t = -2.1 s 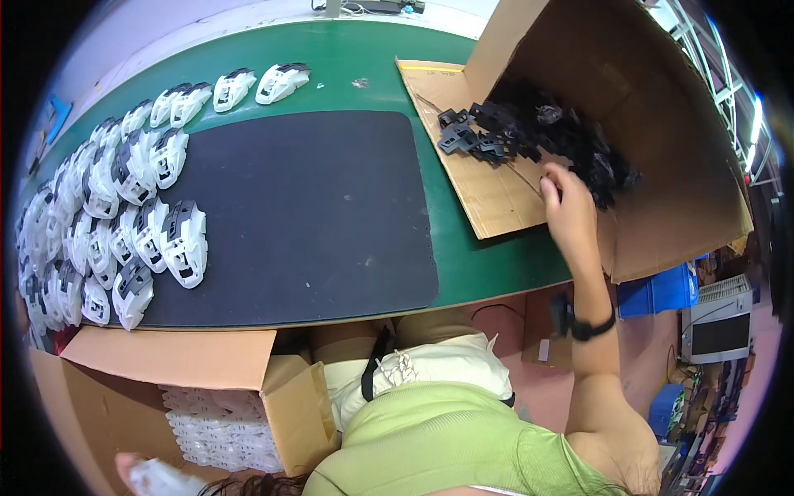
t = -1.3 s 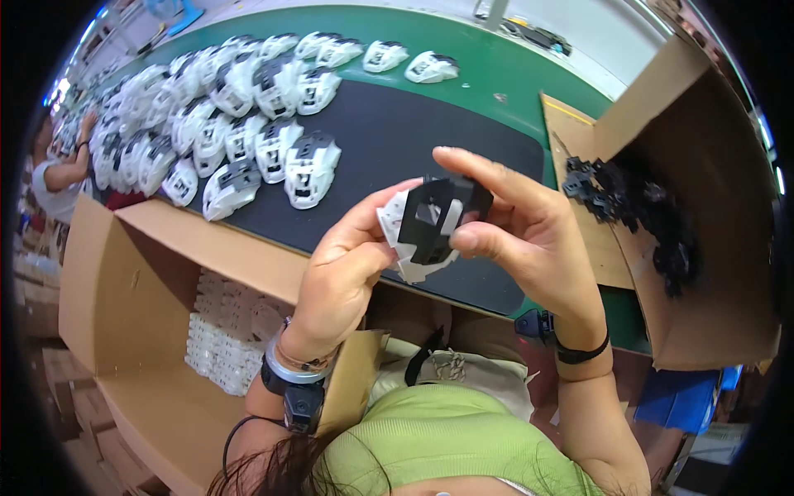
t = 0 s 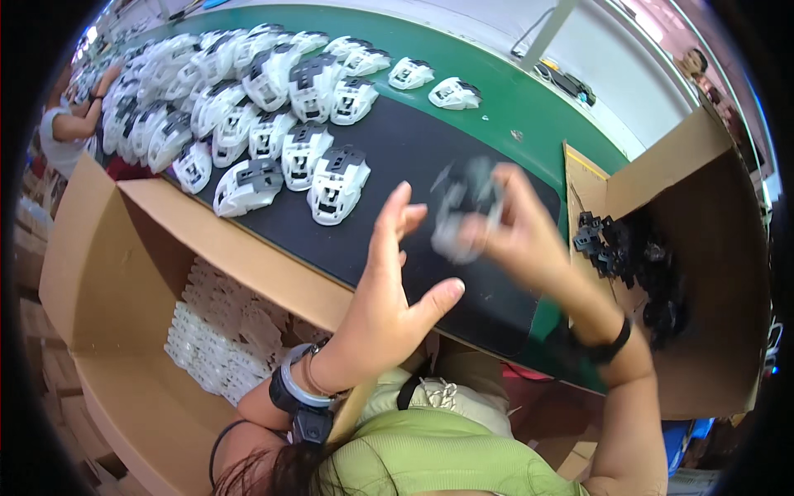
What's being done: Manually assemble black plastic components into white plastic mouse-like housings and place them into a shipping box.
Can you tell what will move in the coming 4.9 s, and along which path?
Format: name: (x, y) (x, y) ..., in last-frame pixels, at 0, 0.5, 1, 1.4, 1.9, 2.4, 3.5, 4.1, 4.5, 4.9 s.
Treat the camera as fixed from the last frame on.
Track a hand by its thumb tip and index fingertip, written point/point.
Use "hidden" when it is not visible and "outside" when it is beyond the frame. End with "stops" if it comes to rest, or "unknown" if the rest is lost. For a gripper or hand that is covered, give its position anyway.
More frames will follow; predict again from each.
white plastic mouse housing: (462, 226) (483, 115) (481, 105) stops
black plastic mouse cover: (469, 188) (490, 103) (485, 91) stops
white plastic mouse housing: hidden hidden hidden (160, 297) (409, 235) (451, 264) (427, 257) (427, 272) (429, 266) (420, 265)
black plastic mouse cover: hidden hidden hidden (614, 234) (603, 254) (592, 281) (447, 268) (456, 276) (450, 265) (421, 249)
left hand: (450, 284)/(400, 196) (176, 272)/(168, 262) (295, 355)/(290, 337) (158, 320)/(156, 278) (382, 259)/(381, 182) (429, 295)/(441, 212) (461, 300)/(440, 224) (456, 292)/(449, 245) (455, 288)/(440, 227) (454, 292)/(407, 218)
right hand: (460, 213)/(480, 175) (478, 128)/(496, 103) (517, 327)/(527, 288) (624, 246)/(630, 239) (604, 251)/(617, 238) (572, 287)/(583, 261) (475, 263)/(480, 241) (483, 268)/(487, 254) (438, 304)/(463, 229) (422, 288)/(444, 221)

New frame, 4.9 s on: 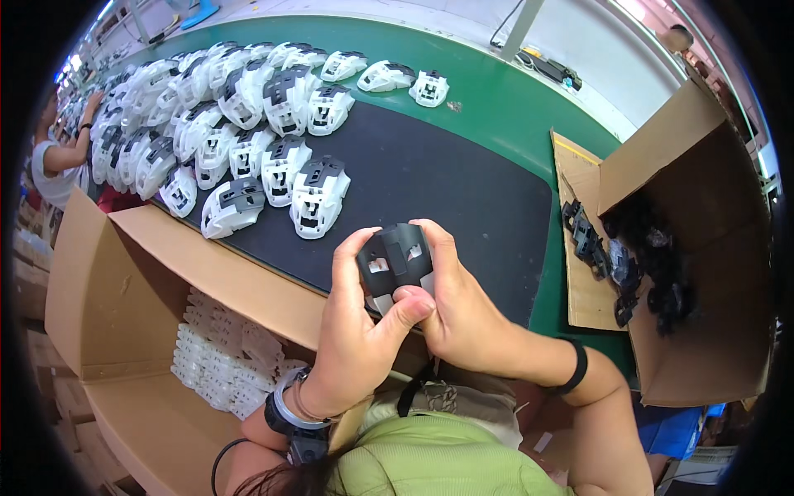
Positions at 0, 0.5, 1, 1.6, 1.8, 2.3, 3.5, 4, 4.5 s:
white plastic mouse housing: (397, 273) (494, 99) (445, 98) stops
black plastic mouse cover: (396, 257) (498, 88) (454, 86) stops
white plastic mouse housing: hidden hidden hidden hidden hidden (226, 324) (419, 295) (414, 272) (413, 273)
black plastic mouse cover: hidden hidden hidden (582, 213) (566, 208) (590, 192) (458, 303) (453, 277) (424, 269)
left hand: (431, 297)/(379, 227) (132, 269)/(111, 250) (257, 330)/(250, 321) (241, 326)/(237, 322) (240, 323)/(238, 319) (210, 325)/(209, 302) (365, 237)/(417, 203) (439, 304)/(420, 208) (445, 303)/(433, 233)
right hand: (402, 295)/(417, 225) (482, 77)/(507, 74) (499, 281)/(500, 229) (592, 263)/(602, 244) (569, 213)/(581, 201) (596, 192)/(595, 185) (489, 283)/(472, 270) (469, 275)/(476, 238) (439, 273)/(462, 226)

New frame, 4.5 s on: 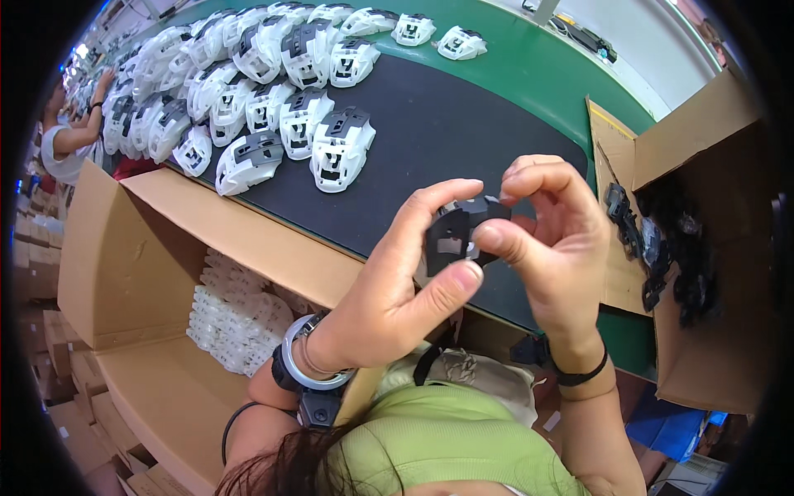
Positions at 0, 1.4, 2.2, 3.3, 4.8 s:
white plastic mouse housing: (449, 236) (442, 218) (503, 53) (435, 36) (435, 36)
black plastic mouse cover: (462, 232) (443, 220) (509, 31) (437, 22) (437, 22)
white plastic mouse housing: hidden hidden hidden (175, 293) (426, 226)
black plastic mouse cover: hidden hidden hidden (658, 216) (440, 220)
left hand: (480, 273)/(469, 192) (429, 238)/(435, 204) (259, 174)/(188, 122) (157, 281)/(168, 261) (447, 234)/(441, 178)
right hand: (475, 238)/(504, 185) (441, 247)/(464, 201) (498, 31)/(511, 44) outside (438, 276)/(471, 175)

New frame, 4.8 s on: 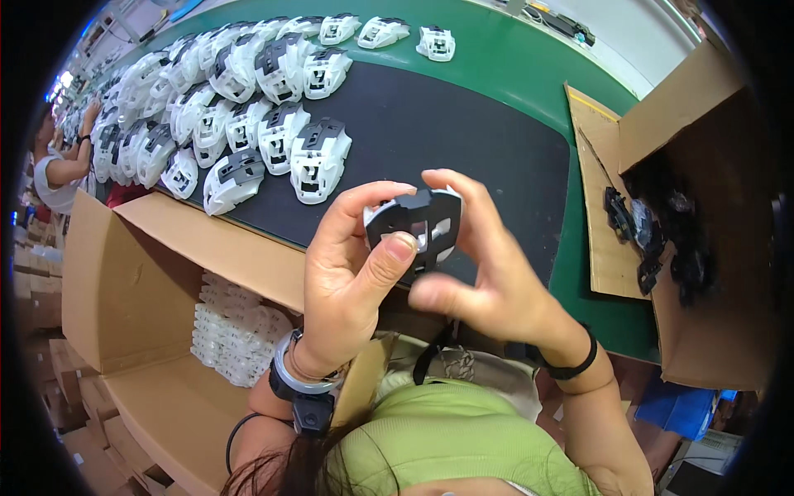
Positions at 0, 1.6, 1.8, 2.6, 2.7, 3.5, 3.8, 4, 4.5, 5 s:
white plastic mouse housing: (409, 232) (455, 56) stops
black plastic mouse cover: (418, 227) (465, 44) stops
white plastic mouse housing: hidden hidden (138, 307) (447, 271) (443, 268) (453, 194) (505, 64) (472, 62) stops
black plastic mouse cover: hidden (625, 218) (627, 223) (459, 258) (453, 255) (452, 150) (510, 50) (479, 49) stops
left hand: (418, 244)/(409, 189) (243, 319)/(245, 305) (150, 324)/(159, 266) (407, 242)/(448, 213) (415, 246)/(446, 214) (416, 255)/(361, 168) (402, 260)/(409, 228) (191, 272)/(187, 266) (242, 295)/(237, 284) (114, 298)/(139, 280)
right hand: (416, 284)/(441, 182) (573, 306)/(590, 266) (627, 236)/(632, 218) (507, 251)/(504, 233) (504, 248)/(497, 231) (453, 180)/(458, 134) (498, 40)/(507, 51) (479, 106)/(478, 78) (541, 310)/(549, 261) (628, 241)/(637, 226)

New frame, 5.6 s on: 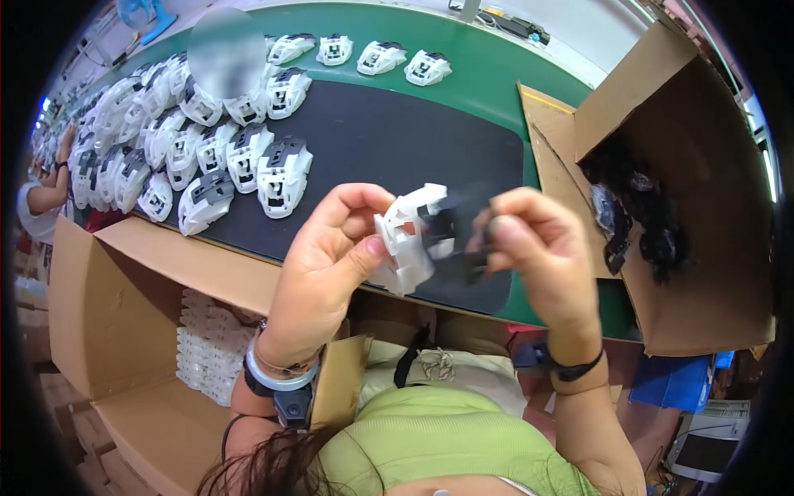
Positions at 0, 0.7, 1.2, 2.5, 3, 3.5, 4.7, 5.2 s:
white plastic mouse housing: (406, 238) (396, 250) (408, 246) (420, 62) stops
black plastic mouse cover: (459, 236) (416, 242) (399, 233) (430, 50) stops
crumpled clear plastic bag: (603, 208) (603, 208) (603, 208) (603, 208) (603, 208) (603, 208) (603, 208) (564, 217)
left hand: (384, 234)/(390, 200) (404, 266)/(362, 212) (419, 260)/(368, 176) unknown
right hand: (497, 218)/(482, 218) (427, 228)/(433, 217) (379, 267)/(408, 191) (606, 258)/(627, 235) (587, 270)/(588, 269) (586, 275)/(588, 277) (610, 186)/(605, 183) (546, 226)/(567, 191)

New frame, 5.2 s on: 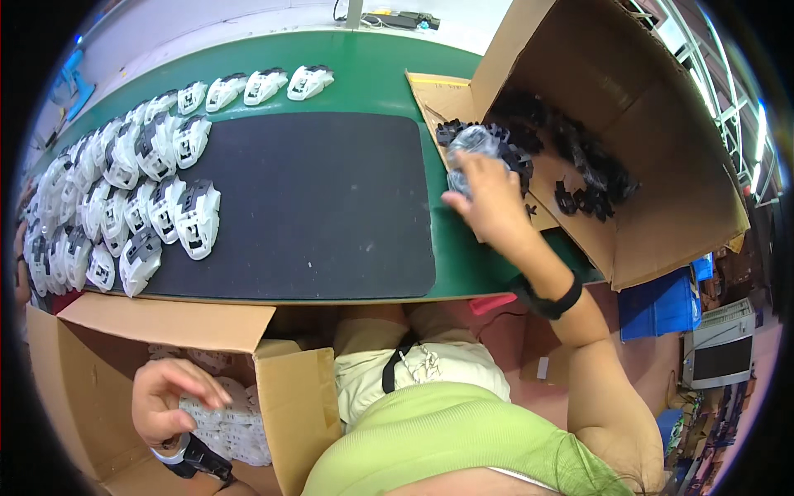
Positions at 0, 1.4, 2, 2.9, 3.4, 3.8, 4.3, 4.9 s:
white plastic mouse housing: hidden (126, 370) (215, 270) (235, 252) (245, 285) (247, 267) (256, 229) (263, 106)
black plastic mouse cover: hidden (407, 192) (255, 270) (237, 264) (244, 302) (245, 281) (249, 208) (265, 92)
crumpled clear plastic bag: (462, 181) (402, 162) stops
left hand: (188, 420)/(191, 364) (116, 370)/(107, 364) (236, 327)/(225, 214) (219, 274)/(218, 227) (258, 325)/(232, 270) (266, 323)/(237, 272) (270, 275)/(198, 222) (218, 350)/(208, 346)
right hand: (448, 196)/(459, 155) (428, 199)/(407, 174) (274, 235)/(259, 204) (266, 258)/(264, 220) (280, 326)/(280, 268) (270, 321)/(272, 248) (261, 254)/(259, 186) (304, 169)/(292, 129)

